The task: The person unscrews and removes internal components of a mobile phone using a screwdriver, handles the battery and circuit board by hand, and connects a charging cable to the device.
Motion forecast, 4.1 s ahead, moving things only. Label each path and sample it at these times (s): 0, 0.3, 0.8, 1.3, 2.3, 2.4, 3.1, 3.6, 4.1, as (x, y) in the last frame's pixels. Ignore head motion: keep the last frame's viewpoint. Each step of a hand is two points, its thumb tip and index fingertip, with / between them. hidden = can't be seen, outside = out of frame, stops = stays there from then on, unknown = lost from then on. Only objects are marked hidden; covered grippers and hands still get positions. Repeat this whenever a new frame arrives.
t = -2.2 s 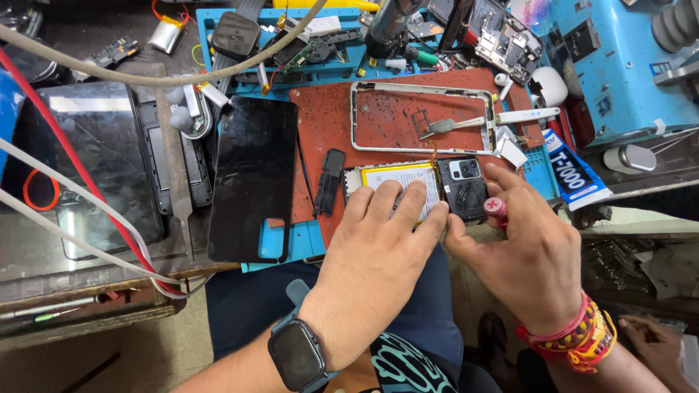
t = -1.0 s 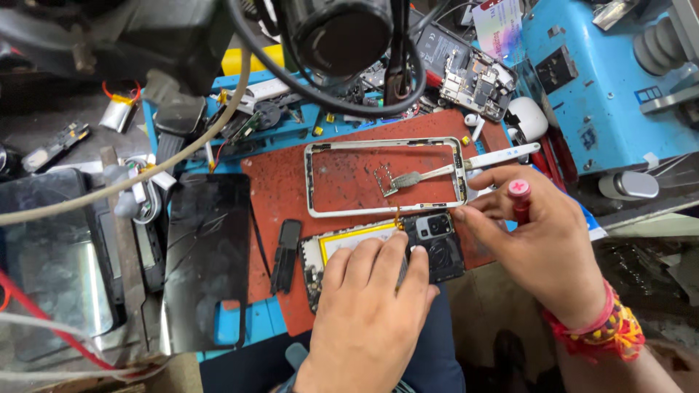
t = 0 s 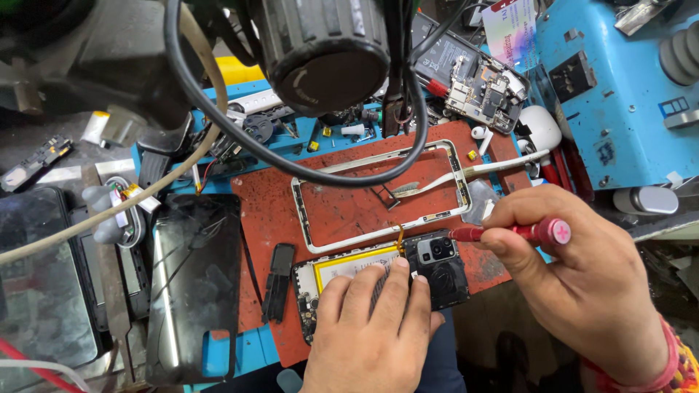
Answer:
red precision screwdriver: (505, 234) (505, 236) (461, 235) (472, 233) (516, 264) (525, 270) (490, 270) (478, 245) (459, 246)
left hand: (437, 328)/(418, 285) (439, 326)/(420, 284) (437, 325)/(418, 281) (440, 326)/(419, 279) (425, 295)/(416, 269) (424, 296)/(415, 271) (414, 336)/(405, 285) (408, 335)/(404, 284) (407, 334)/(404, 270)
right hand: (491, 236)/(500, 223) (487, 242)/(500, 222) (482, 251)/(473, 225) (499, 251)/(470, 214) (521, 281)/(528, 251) (537, 280)/(542, 250) (449, 319)/(461, 227) (449, 309)/(444, 212) (423, 300)/(442, 215)

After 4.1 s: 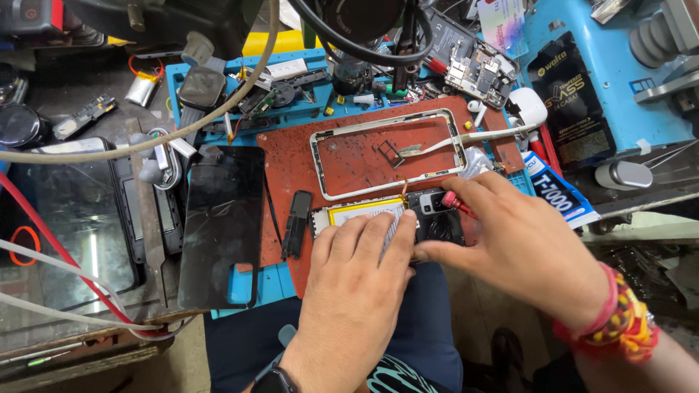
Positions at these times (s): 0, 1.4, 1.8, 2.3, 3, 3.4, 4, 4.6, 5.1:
red precision screwdriver: (459, 204) (483, 211) (536, 272) (503, 309) (492, 311) (489, 311) (519, 281) (566, 213) (519, 150)
left hand: (411, 276)/(409, 214) (405, 282)/(410, 234) (409, 285)/(412, 231) (413, 283)/(408, 227) (416, 285)/(410, 226) (431, 263)/(417, 218) (435, 260)/(409, 196) (432, 261)/(403, 189) (431, 260)/(406, 187)
right hand: (426, 253)/(443, 179) (458, 218)/(458, 179) (549, 228)/(510, 231) (478, 290)/(501, 294) (464, 288)/(487, 293) (460, 288)/(485, 296) (499, 241)/(503, 230) (528, 192)/(542, 175) (494, 158)/(519, 118)

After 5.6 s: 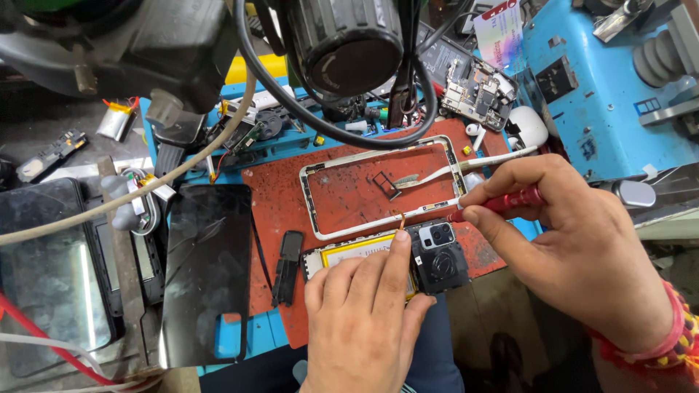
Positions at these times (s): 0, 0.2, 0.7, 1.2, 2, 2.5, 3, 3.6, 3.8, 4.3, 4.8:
red precision screwdriver: (500, 204) (495, 209) (511, 206) (542, 202) hidden hidden hidden (508, 343) (503, 326) (452, 307) (457, 329)
black motherboard cover with camera lens plate: (439, 255) (439, 255) (439, 255) (439, 255) (443, 250) (454, 187) (418, 175) (411, 179) stops
left hand: (426, 306)/(399, 236) (426, 307)/(399, 236) (429, 308)/(400, 238) (430, 305)/(406, 245) (430, 301)/(396, 232) (419, 329)/(406, 267) outside (281, 388)/(282, 363) (278, 381)/(280, 361) (282, 374)/(280, 357) (279, 375)/(280, 355)
right hand: (475, 215)/(493, 184) (471, 222)/(484, 194) (494, 221)/(496, 199) (513, 211)/(520, 175) (422, 271)/(454, 197) (436, 213)/(470, 152) (422, 194)/(449, 148) (503, 354)/(453, 306) (496, 342)/(442, 274) (427, 320)/(409, 250) (444, 301)/(404, 246)

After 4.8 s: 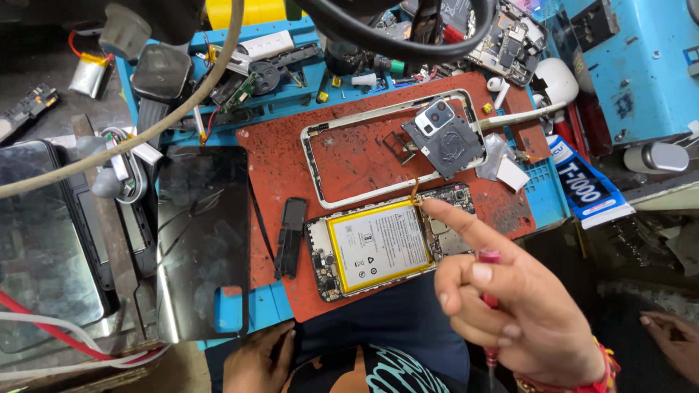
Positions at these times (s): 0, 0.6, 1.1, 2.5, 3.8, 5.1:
red precision screwdriver: (490, 300) (480, 305) (476, 308) (468, 306) (480, 313) (499, 315)
left hand: (291, 337)/(290, 318) (290, 337)/(288, 320) (294, 334)/(293, 321) (291, 336)/(291, 320) (424, 267)/(434, 225) (399, 276)/(424, 227)
right hand: (479, 271)/(430, 210) (454, 320)/(437, 235) (438, 323)/(436, 235) (431, 299)/(435, 237) (439, 318)/(442, 245) (471, 326)/(442, 262)

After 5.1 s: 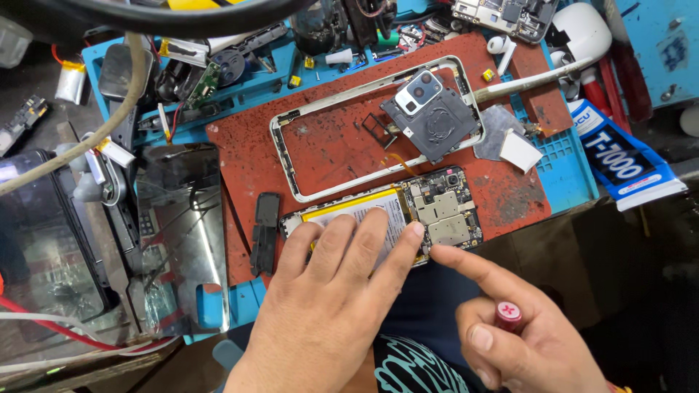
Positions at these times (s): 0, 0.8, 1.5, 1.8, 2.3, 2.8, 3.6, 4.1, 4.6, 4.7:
red precision screwdriver: (508, 320) (500, 331) (504, 344) (498, 320) (490, 316) (496, 334) (476, 334) (478, 315) (496, 320) (494, 320)
left hand: (385, 281)/(410, 227) (386, 279)/(404, 228) (384, 281)/(405, 227) (377, 283)/(393, 221) stops
right hand: (473, 333)/(447, 258) (480, 349)/(441, 264) (501, 337)/(436, 264) (469, 332)/(443, 244) (462, 330)/(434, 242) (488, 316)/(436, 244) (438, 346)/(433, 242) (438, 327)/(435, 233) (478, 292)/(431, 226) (483, 289)/(430, 225)

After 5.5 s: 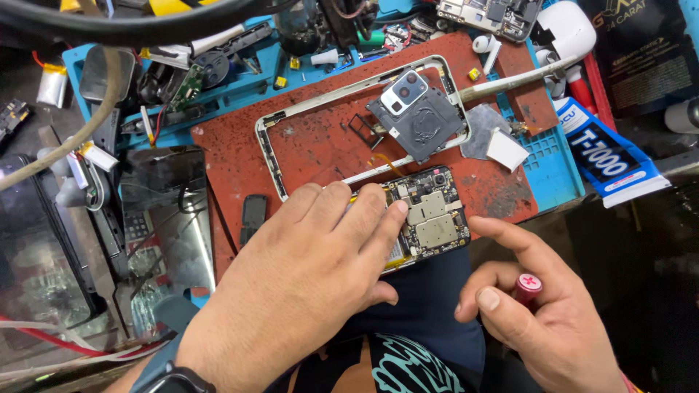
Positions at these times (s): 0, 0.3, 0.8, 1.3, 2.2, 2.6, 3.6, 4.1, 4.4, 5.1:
red precision screwdriver: (525, 293) (525, 288) (526, 290) (523, 285) (502, 286) (494, 287) (489, 280) (492, 281) (492, 281) (550, 200)
left hand: (390, 305)/(395, 202) (377, 303)/(366, 240) (390, 316)/(381, 216) (377, 310)/(375, 228) (378, 315)/(399, 233) (384, 320)/(403, 239) (382, 289)/(390, 247) (386, 312)/(389, 267) (385, 289)/(405, 245) (409, 348)/(413, 287)
right hand: (486, 292)/(476, 225) (488, 291)/(477, 223) (486, 293)/(476, 228) (483, 288)/(474, 226) (427, 285)/(426, 245) (446, 272)/(456, 231) (442, 268)/(454, 229) (442, 268)/(456, 228) (442, 270)/(457, 225) (543, 211)/(537, 137)

